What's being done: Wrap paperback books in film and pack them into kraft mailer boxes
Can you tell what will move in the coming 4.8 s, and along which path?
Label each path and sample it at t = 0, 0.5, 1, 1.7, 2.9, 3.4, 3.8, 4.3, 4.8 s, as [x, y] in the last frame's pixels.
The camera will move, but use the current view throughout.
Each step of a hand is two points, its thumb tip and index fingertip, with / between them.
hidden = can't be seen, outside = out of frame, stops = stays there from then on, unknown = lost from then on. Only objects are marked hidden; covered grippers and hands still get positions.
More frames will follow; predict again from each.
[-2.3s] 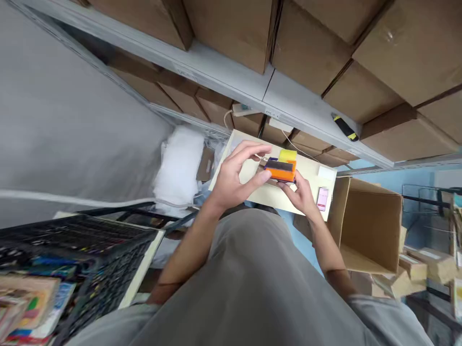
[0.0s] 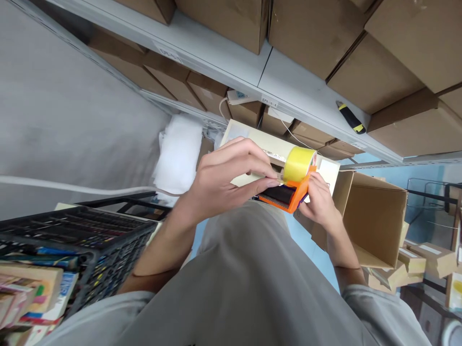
orange and blue tape dispenser: [291, 185] [286, 185] [278, 167] [276, 168] [320, 179] [322, 178] [311, 177] [301, 178] [302, 179]
left hand: [283, 186]/[276, 181] [256, 162]/[251, 167] [254, 159]/[250, 162] [254, 162]/[253, 164] [262, 178]/[267, 155] [261, 177]/[266, 155] [262, 178]/[265, 155] [264, 177]/[268, 155] [257, 177]/[266, 155]
right hand: [293, 193]/[291, 193] [289, 197]/[295, 196] [278, 174]/[284, 175] [276, 174]/[281, 174] [321, 184]/[322, 191] [322, 184]/[324, 185] [308, 183]/[313, 184] [297, 185]/[298, 185] [295, 184]/[298, 186]

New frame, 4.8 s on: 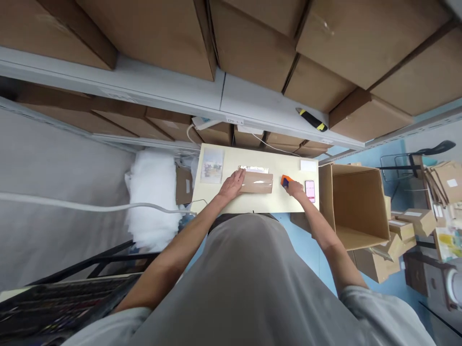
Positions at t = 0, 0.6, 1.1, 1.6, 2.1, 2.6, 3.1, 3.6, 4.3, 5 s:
orange and blue tape dispenser: [287, 183] [273, 104] [268, 102] stops
small kraft mailer box: [256, 182] [253, 184] [254, 181] [253, 179] [254, 182] [253, 181] [255, 178] [256, 172] [254, 183] [253, 181]
left hand: [243, 193]/[247, 170] [282, 147]/[277, 115] [241, 172]/[233, 160] [253, 182]/[233, 173] [241, 181]/[234, 178] [235, 180]/[235, 180] [234, 191]/[237, 187] [232, 169]/[237, 168] [239, 182]/[238, 178] [233, 196]/[237, 196]
right hand: [281, 190]/[284, 190] [278, 122]/[279, 114] [273, 134]/[275, 120] [259, 182]/[273, 176] [269, 185]/[272, 183] [273, 183]/[271, 185] [263, 192]/[270, 192] [276, 174]/[273, 173] [269, 179]/[268, 183] [268, 166]/[268, 170]

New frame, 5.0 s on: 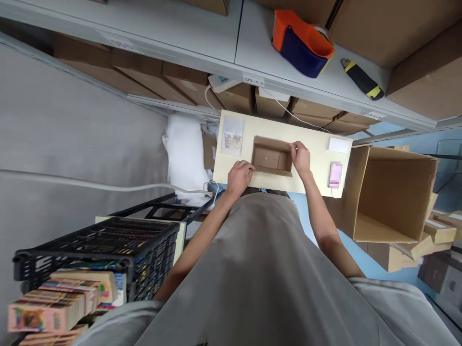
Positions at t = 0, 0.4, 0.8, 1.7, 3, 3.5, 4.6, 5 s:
film-wrapped book packet: [232, 136] [232, 136] [230, 137] [222, 138] [269, 160] [271, 161] hidden hidden
left hand: [250, 171]/[255, 171] [250, 169]/[254, 170] [226, 146]/[226, 141] [211, 139]/[212, 135] [262, 160]/[267, 160] [264, 165]/[264, 146] [293, 66]/[300, 53] [277, 96]/[280, 86]
right hand: [290, 142]/[290, 146] [294, 138]/[295, 139] [245, 141]/[248, 137] [227, 144]/[231, 144] [275, 160]/[270, 159] [277, 173]/[279, 163] [303, 63]/[308, 44] [297, 69]/[301, 54]

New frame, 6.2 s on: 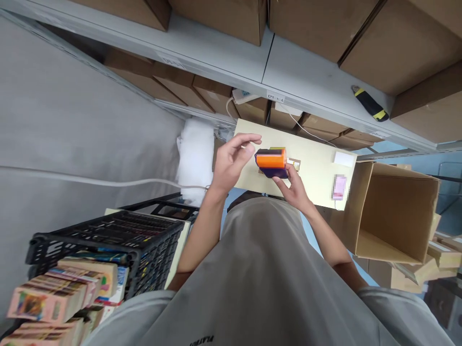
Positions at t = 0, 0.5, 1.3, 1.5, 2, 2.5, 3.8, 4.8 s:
orange and blue tape dispenser: [272, 161] [280, 166] [287, 176] [288, 171] [285, 167] [287, 168] [312, 176] [315, 75]
left hand: [258, 148]/[261, 142] [280, 159]/[272, 157] [260, 158]/[257, 161] [252, 157]/[250, 160] [258, 159]/[258, 163] [280, 182]/[276, 152] [281, 177]/[275, 153] [295, 127]/[293, 103]
right hand: [273, 177]/[273, 168] [280, 182]/[281, 171] [290, 181]/[293, 182] [288, 174]/[294, 176] [282, 169]/[286, 170] [285, 170]/[289, 171] [309, 180]/[310, 180] [320, 91]/[323, 72]

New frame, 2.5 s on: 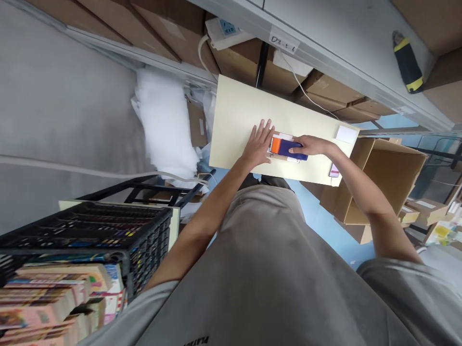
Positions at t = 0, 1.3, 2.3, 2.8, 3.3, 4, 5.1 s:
orange and blue tape dispenser: [289, 148] [312, 155] [353, 8] [353, 26] [353, 26] [353, 26] [349, 9]
small kraft mailer box: [280, 146] [283, 147] [297, 152] [287, 145] [281, 141] [274, 136] [272, 136]
left hand: [279, 163]/[274, 127] [279, 157]/[272, 127] [310, 98]/[312, 59] [276, 143]/[263, 129] unknown
right hand: [287, 152]/[290, 151] [309, 160]/[310, 159] [353, 41]/[361, 5] [289, 147]/[305, 137] unknown

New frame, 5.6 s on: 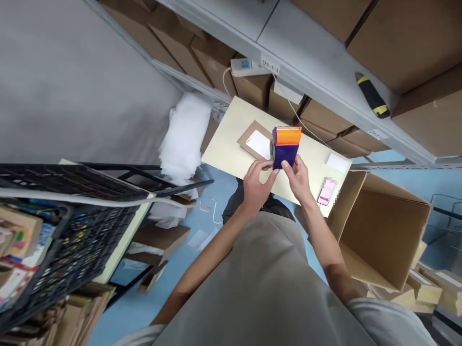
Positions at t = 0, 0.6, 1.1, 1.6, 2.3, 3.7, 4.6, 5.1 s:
orange and blue tape dispenser: [287, 147] [280, 184] [284, 196] [291, 189] [286, 176] [274, 181] [296, 151] [273, 168]
small kraft mailer box: [258, 142] [258, 142] [258, 142] [258, 142] [258, 142] [261, 141] [265, 141] [267, 146]
left hand: [277, 169]/[275, 164] [263, 191]/[264, 176] [277, 201]/[271, 197] [254, 178]/[255, 179] [256, 160]/[258, 160] [265, 153]/[262, 154] [264, 155]/[259, 154] unknown
right hand: [283, 161]/[280, 155] [274, 199]/[273, 190] [286, 208]/[282, 197] [290, 199]/[296, 198] [284, 183]/[289, 181] [270, 187]/[274, 185] [295, 155]/[299, 156] [273, 175]/[273, 172]

